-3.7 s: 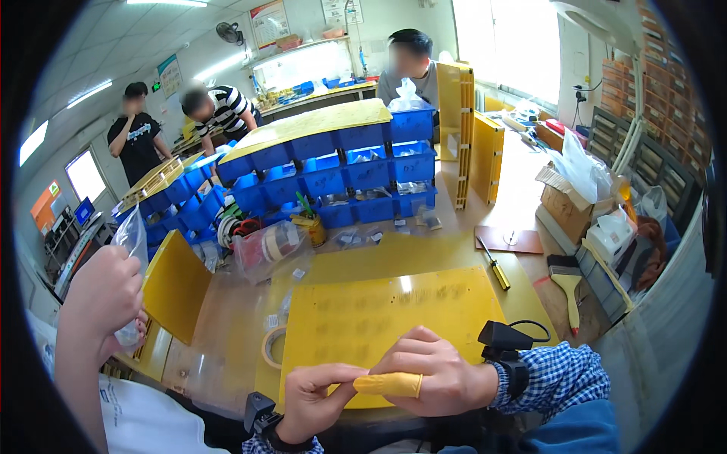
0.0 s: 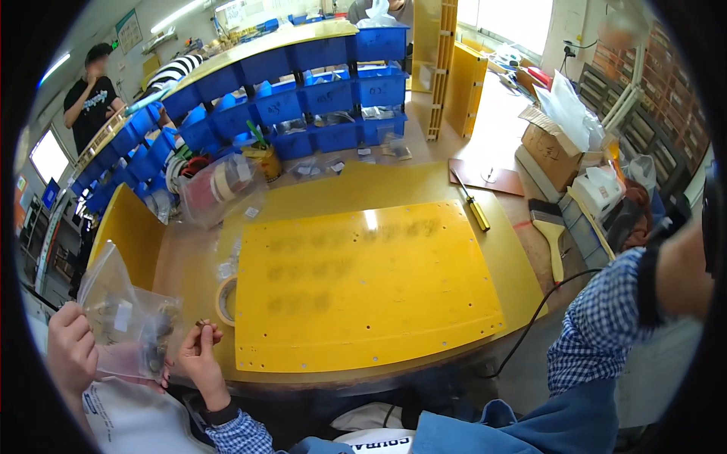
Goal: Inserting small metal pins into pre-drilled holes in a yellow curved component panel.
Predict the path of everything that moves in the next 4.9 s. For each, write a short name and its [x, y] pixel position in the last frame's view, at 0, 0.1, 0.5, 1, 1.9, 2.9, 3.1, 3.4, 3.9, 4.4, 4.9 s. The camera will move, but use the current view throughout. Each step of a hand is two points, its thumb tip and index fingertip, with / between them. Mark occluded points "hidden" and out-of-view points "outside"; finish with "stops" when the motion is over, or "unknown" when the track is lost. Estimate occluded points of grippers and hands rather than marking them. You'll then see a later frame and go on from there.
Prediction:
thick bundle of metal pins: [202, 323] [205, 320] hidden hidden hidden hidden hidden hidden [308, 238] [319, 232] [307, 245]
clear zip bag of small parts: [127, 321] [127, 321] [127, 321] [133, 233] [641, 158] hidden hidden hidden hidden hidden hidden
left hand: [205, 329]/[206, 324] [206, 326]/[207, 322] [202, 328]/[205, 324] [197, 336]/[186, 323] [202, 328]/[200, 326] [166, 319]/[168, 317] [162, 285]/[163, 277] [217, 259]/[222, 251] [303, 247]/[310, 237] [308, 239]/[309, 232] [301, 251]/[302, 245]

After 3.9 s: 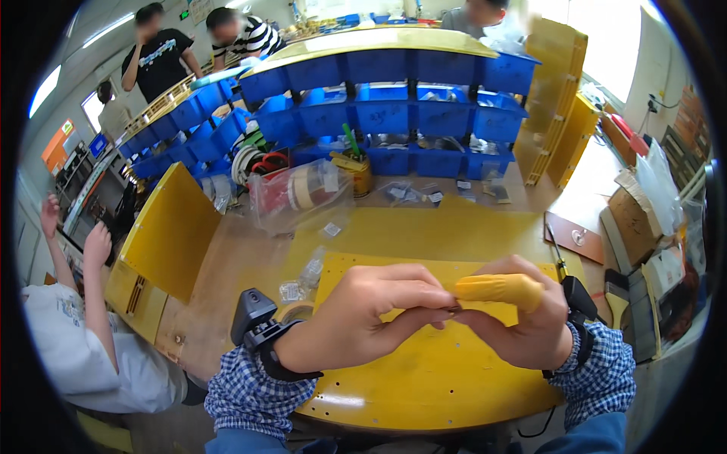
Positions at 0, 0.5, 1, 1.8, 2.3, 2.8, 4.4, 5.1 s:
thick bundle of metal pins: [452, 309] [453, 293] [435, 305] [324, 259] [322, 255] [321, 256] [314, 253] [311, 252]
thin bunch of metal pins: hidden hidden [448, 319] [432, 366] [436, 366] [436, 369] [446, 368] [445, 374]
left hand: [439, 314]/[453, 306] [439, 299]/[441, 292] [426, 310]/[429, 303] [326, 276]/[331, 267] [315, 273]/[319, 262] [313, 273]/[317, 262] [309, 274]/[314, 262] [306, 272]/[313, 262]
right hand: [459, 312]/[466, 287] [454, 292]/[457, 280] [463, 324]/[466, 315] [451, 390]/[446, 377] [445, 388]/[439, 382] [449, 385]/[443, 384] [457, 381]/[448, 383] [459, 382]/[453, 385]

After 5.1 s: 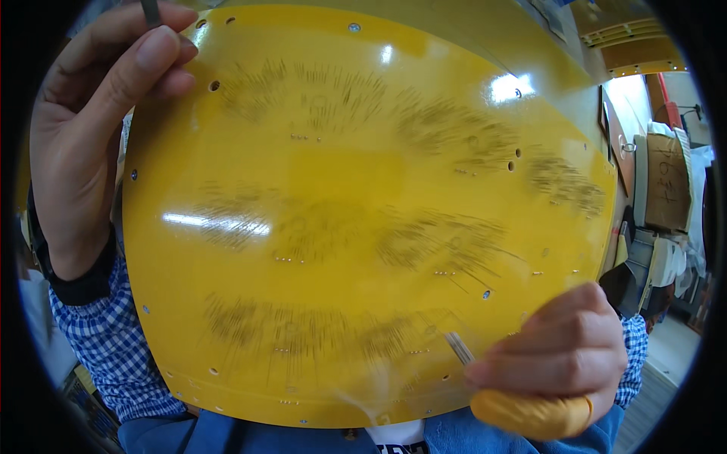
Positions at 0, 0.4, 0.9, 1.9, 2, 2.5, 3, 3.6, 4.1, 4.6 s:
thick bundle of metal pins: [151, 12] outside [154, 9] [135, 7] outside [136, 8] [140, 4] outside [143, 9] [151, 2]
thin bunch of metal pins: [460, 348] [468, 313] [459, 329] [466, 333] [480, 314] [473, 345] [482, 323] [486, 326] [471, 333] [489, 344]
left hand: [134, 63]/[157, 36] [133, 60]/[157, 30] [133, 62]/[155, 32] [143, 57]/[176, 25] [146, 54]/[179, 22] [132, 69]/[156, 37] [133, 62]/[157, 31] [138, 59]/[163, 25] [148, 59]/[178, 21] [135, 62]/[156, 33]
right hand: [489, 382]/[479, 392] [485, 378]/[470, 380] [481, 378]/[468, 382] [491, 374]/[480, 380] [496, 375]/[483, 376] [505, 368]/[499, 377] [497, 366]/[484, 375] [499, 374]/[489, 379] [499, 377]/[486, 384] [506, 382]/[501, 389]

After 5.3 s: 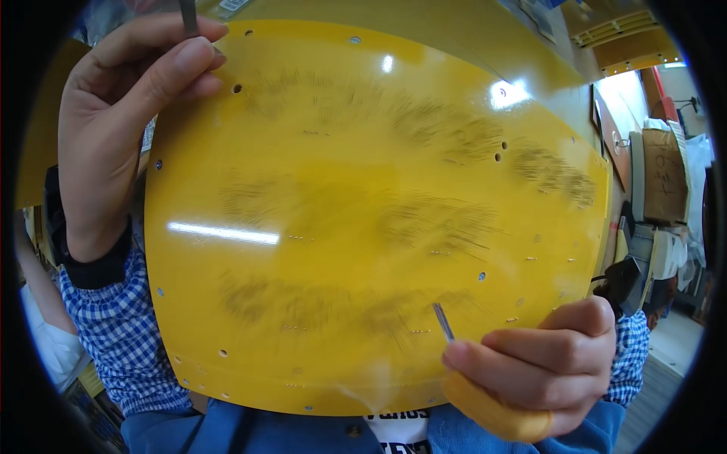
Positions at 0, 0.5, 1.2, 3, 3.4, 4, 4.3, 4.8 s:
thin bunch of metal pins: [444, 322] [446, 311] [432, 320] [438, 336] [437, 327] [429, 324] [423, 344] [441, 338]
left hand: [184, 57]/[202, 31] [195, 52]/[210, 32] [180, 51]/[197, 33] [170, 56]/[192, 31] unknown
right hand: [479, 375]/[459, 379] [462, 360]/[446, 362] [469, 376]/[454, 374] [452, 380]/[444, 387] [444, 370]/[437, 377] [436, 389]/[435, 390] [444, 391]/[430, 397] [462, 384]/[445, 392]

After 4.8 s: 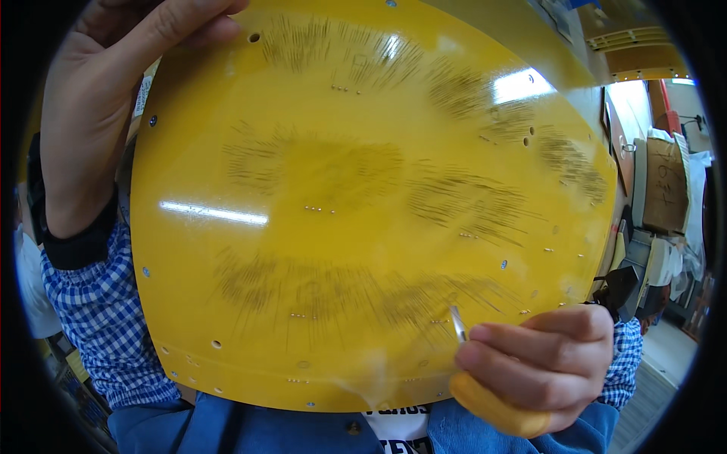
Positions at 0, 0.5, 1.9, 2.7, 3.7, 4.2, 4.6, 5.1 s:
thin bunch of metal pins: [459, 325] [467, 306] [476, 313] [480, 317] [478, 308] [469, 323] [479, 302] [472, 324]
left hand: [183, 17]/outside [183, 13]/outside [180, 12]/outside [166, 22]/outside [171, 20]/outside [177, 18]/outside unknown
right hand: [481, 372]/[463, 381] [481, 361]/[462, 366] [492, 362]/[475, 369] [487, 371]/[483, 363] [479, 361]/[477, 358] [497, 369]/[478, 375] [484, 359]/[477, 362] [500, 371]/[486, 376]

